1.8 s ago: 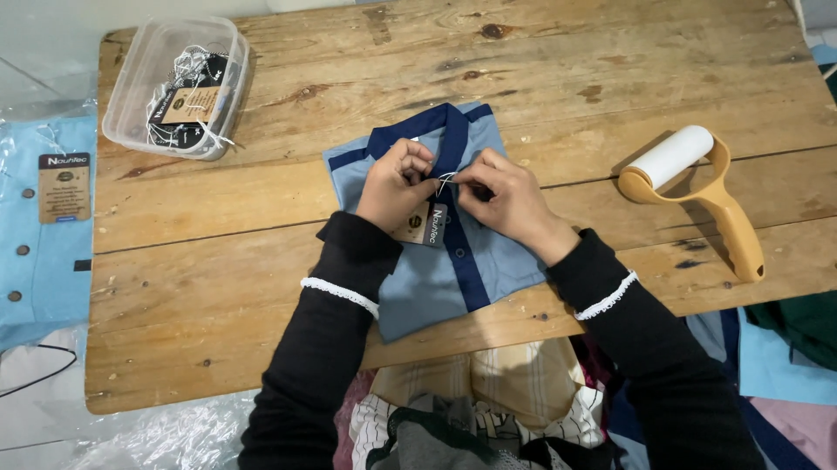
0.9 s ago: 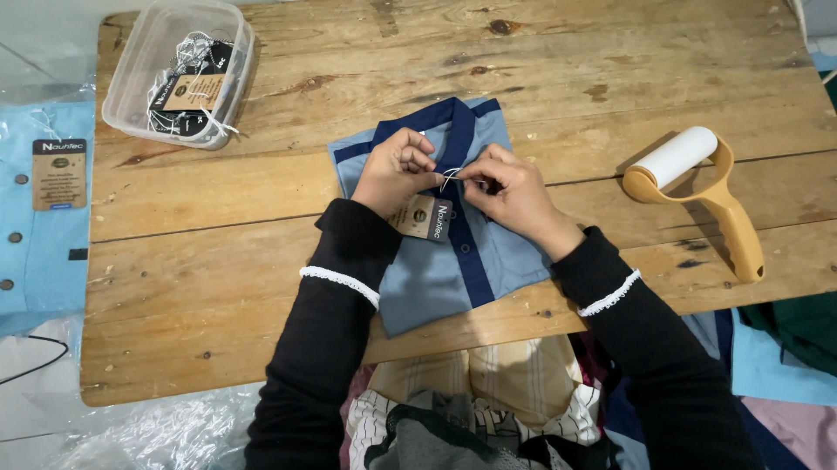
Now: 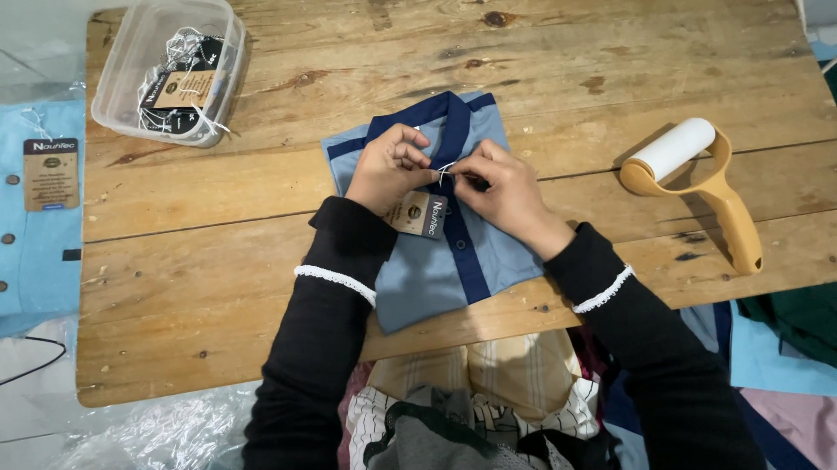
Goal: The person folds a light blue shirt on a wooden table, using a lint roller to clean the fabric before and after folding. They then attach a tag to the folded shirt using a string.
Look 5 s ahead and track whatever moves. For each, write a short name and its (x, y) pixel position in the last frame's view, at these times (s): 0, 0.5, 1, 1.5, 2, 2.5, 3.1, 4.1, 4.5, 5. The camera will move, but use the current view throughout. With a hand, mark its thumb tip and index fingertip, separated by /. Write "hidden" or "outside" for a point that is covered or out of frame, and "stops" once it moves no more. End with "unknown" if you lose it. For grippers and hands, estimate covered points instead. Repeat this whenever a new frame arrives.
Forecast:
brown and black hang tag: (417, 213) (417, 213) (417, 213) (417, 213) (417, 213) (417, 213) (417, 213) (417, 213) (417, 213) (432, 222)
white string: (443, 171) (445, 166) (443, 168) (465, 167) (440, 164) (438, 160) (443, 163) (437, 162) (421, 155) (413, 160)
left hand: (436, 177)/(429, 148) (424, 166)/(429, 150) (425, 168)/(432, 148) (420, 164)/(428, 144) (415, 156)/(419, 145) (408, 145)/(407, 134) (421, 154)/(420, 137) (421, 156)/(422, 140) (383, 132)/(384, 111) (430, 262)/(437, 207)
right hand: (460, 176)/(452, 173) (453, 172)/(453, 174) (454, 170)/(452, 174) (492, 180)/(488, 162) (461, 173)/(460, 167) (468, 175)/(463, 169) (470, 175)/(467, 170) (467, 177)/(463, 172) (468, 174)/(464, 175) (469, 181)/(470, 174)

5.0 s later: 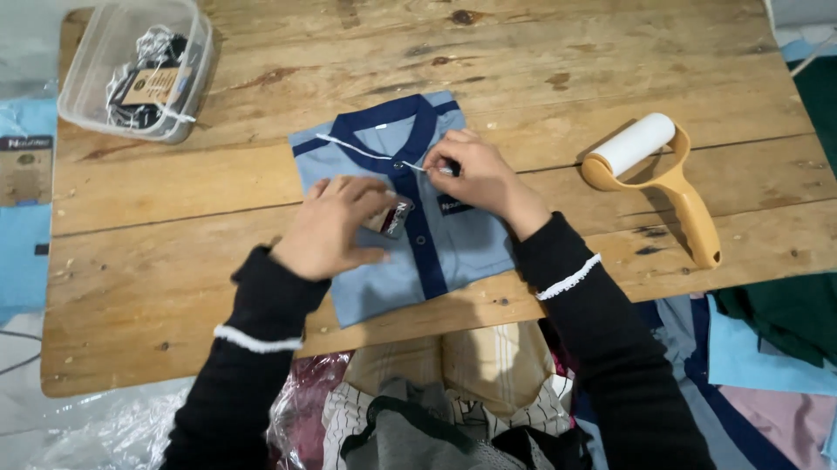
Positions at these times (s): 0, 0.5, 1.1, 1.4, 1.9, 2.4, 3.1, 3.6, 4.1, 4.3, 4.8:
brown and black hang tag: (388, 215) (391, 175) (394, 200) (395, 206) (391, 209) stops
white string: (373, 154) (356, 135) (355, 145) (355, 148) (403, 162) stops
thin metal needle: hidden hidden hidden hidden hidden (448, 178) (417, 174) stops
left hand: (388, 254)/(394, 201) (392, 174)/(393, 152) (397, 186)/(400, 168) (395, 166)/(397, 169) (404, 171)/(404, 173) (401, 172)/(402, 175) (410, 178)/(403, 173) (416, 184)/(407, 172) stops
right hand: (429, 175)/(429, 169) (429, 164)/(427, 158) (420, 158)/(420, 153) (408, 172)/(409, 171) (436, 174)/(432, 160) (460, 186)/(462, 180) (422, 176)/(422, 172) stops

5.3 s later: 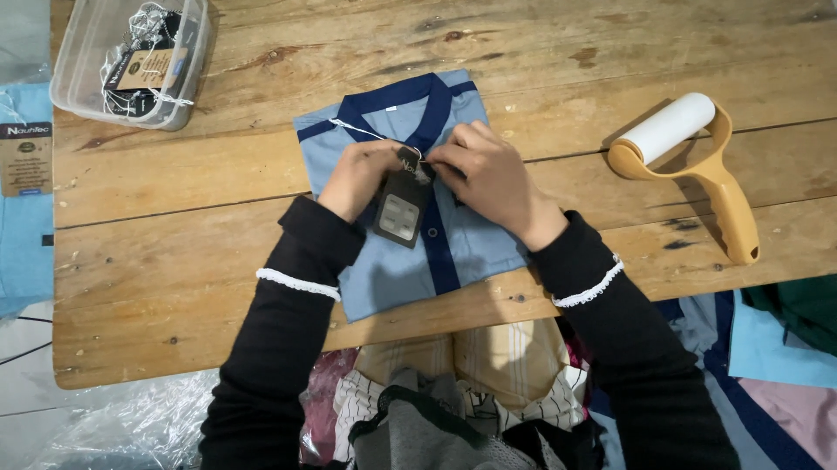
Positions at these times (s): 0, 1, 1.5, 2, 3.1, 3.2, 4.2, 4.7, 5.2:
brown and black hang tag: (404, 200) (430, 205) (425, 204) (442, 179) (459, 186) (460, 185) (440, 191) stops
white string: (408, 149) (391, 143) (396, 143) (412, 151) (415, 143) (415, 142) (417, 155) (440, 133) (425, 123)
left hand: (405, 161)/(421, 156) (415, 169)/(420, 169) (405, 166)/(419, 162) (413, 164)/(415, 164) (383, 137)/(385, 135) (384, 135)/(385, 135) (406, 129)/(415, 121) (417, 141)/(417, 134) (417, 129)/(421, 121)
right hand: (435, 161)/(432, 159) (434, 172)/(427, 165) (464, 163)/(468, 129) (433, 202)/(432, 148) (434, 164)/(440, 160) (431, 162)/(441, 160) (423, 152)/(415, 144) (427, 141)/(424, 131) (429, 134)/(431, 111)

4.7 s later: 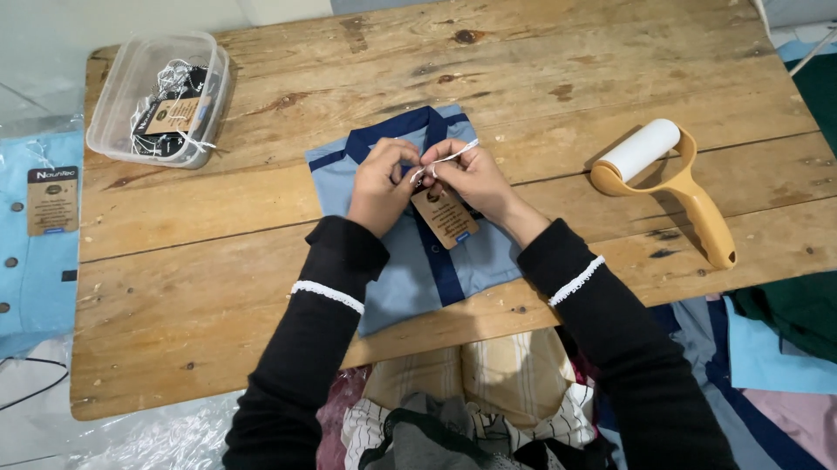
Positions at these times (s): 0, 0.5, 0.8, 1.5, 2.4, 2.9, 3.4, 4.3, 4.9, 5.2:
brown and black hang tag: (445, 214) (443, 209) (442, 209) (442, 210) (445, 204) (431, 208) stops
white string: (438, 162) (424, 153) (418, 152) (412, 152) (412, 172) (417, 171) (412, 162) (417, 165) (419, 167) (407, 151)
left hand: (418, 170)/(418, 163) (418, 159)/(421, 152) (419, 167)/(422, 160) (418, 167)/(421, 162) (409, 165)/(413, 157) (415, 158)/(422, 161) (406, 153)/(413, 158) (408, 160)/(411, 156) (415, 170)/(415, 166) (412, 168)/(411, 164)
right hand: (428, 169)/(424, 161) (429, 163)/(429, 143) (424, 164)/(427, 145) (426, 172)/(421, 155) (430, 163)/(421, 154) (419, 163)/(414, 154) (419, 161)/(416, 156) (437, 164)/(450, 160) (418, 157)/(416, 154) (419, 171)/(405, 143)

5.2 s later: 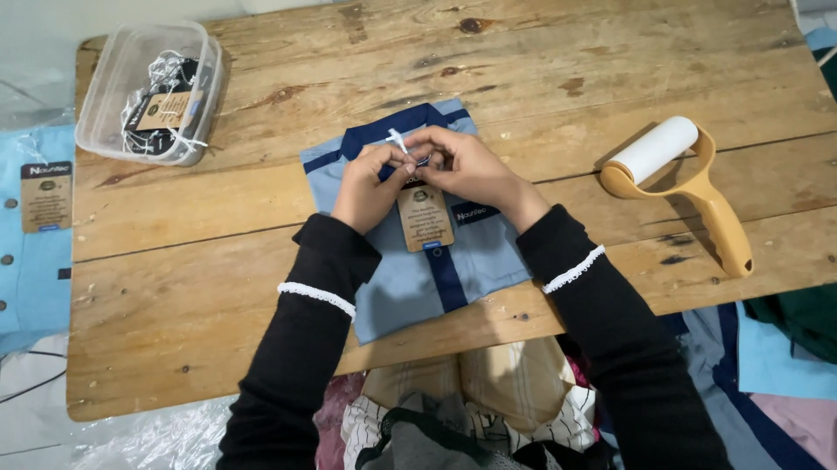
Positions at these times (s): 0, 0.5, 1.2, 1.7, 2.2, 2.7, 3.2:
white string: (405, 151) (404, 148) (406, 165) (411, 168) stops
left hand: (411, 168)/(410, 164) (403, 161)/(408, 160) (406, 172)/(398, 149) (402, 170)/(402, 171) (409, 174)/(400, 178) (404, 181)/(398, 184) (397, 188)/(392, 188)
right hand: (418, 173)/(403, 144) (415, 171)/(411, 164) (415, 166)/(414, 160) (414, 164)/(416, 169) (412, 163)/(417, 171) (418, 162)/(422, 163) (427, 161)/(432, 158)

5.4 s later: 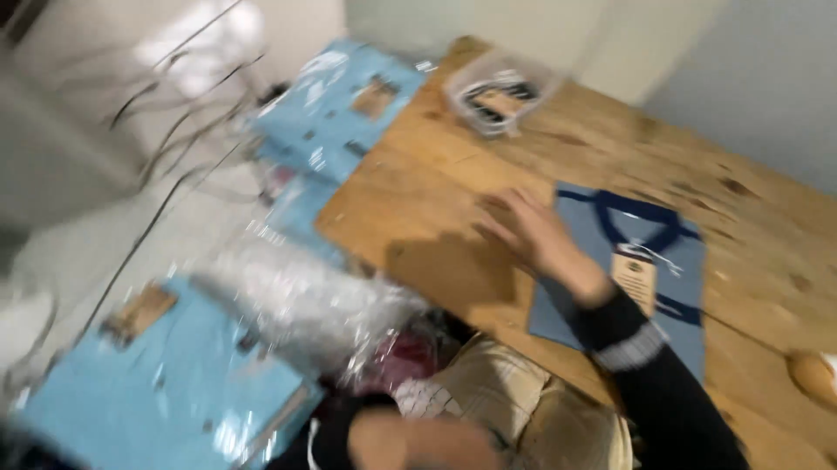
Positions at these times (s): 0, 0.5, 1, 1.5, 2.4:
clear plastic bag: (307, 294) (307, 294) (292, 299) (273, 326) (709, 255)
left hand: outside (329, 385)/(317, 351) (288, 328)/(288, 326) (325, 345)/(243, 339) (641, 225)/(631, 231)
right hand: (481, 227)/(483, 200) (384, 395)/(369, 361) (343, 369)/(334, 328) (381, 338)/(369, 327) (769, 332)/(814, 299)

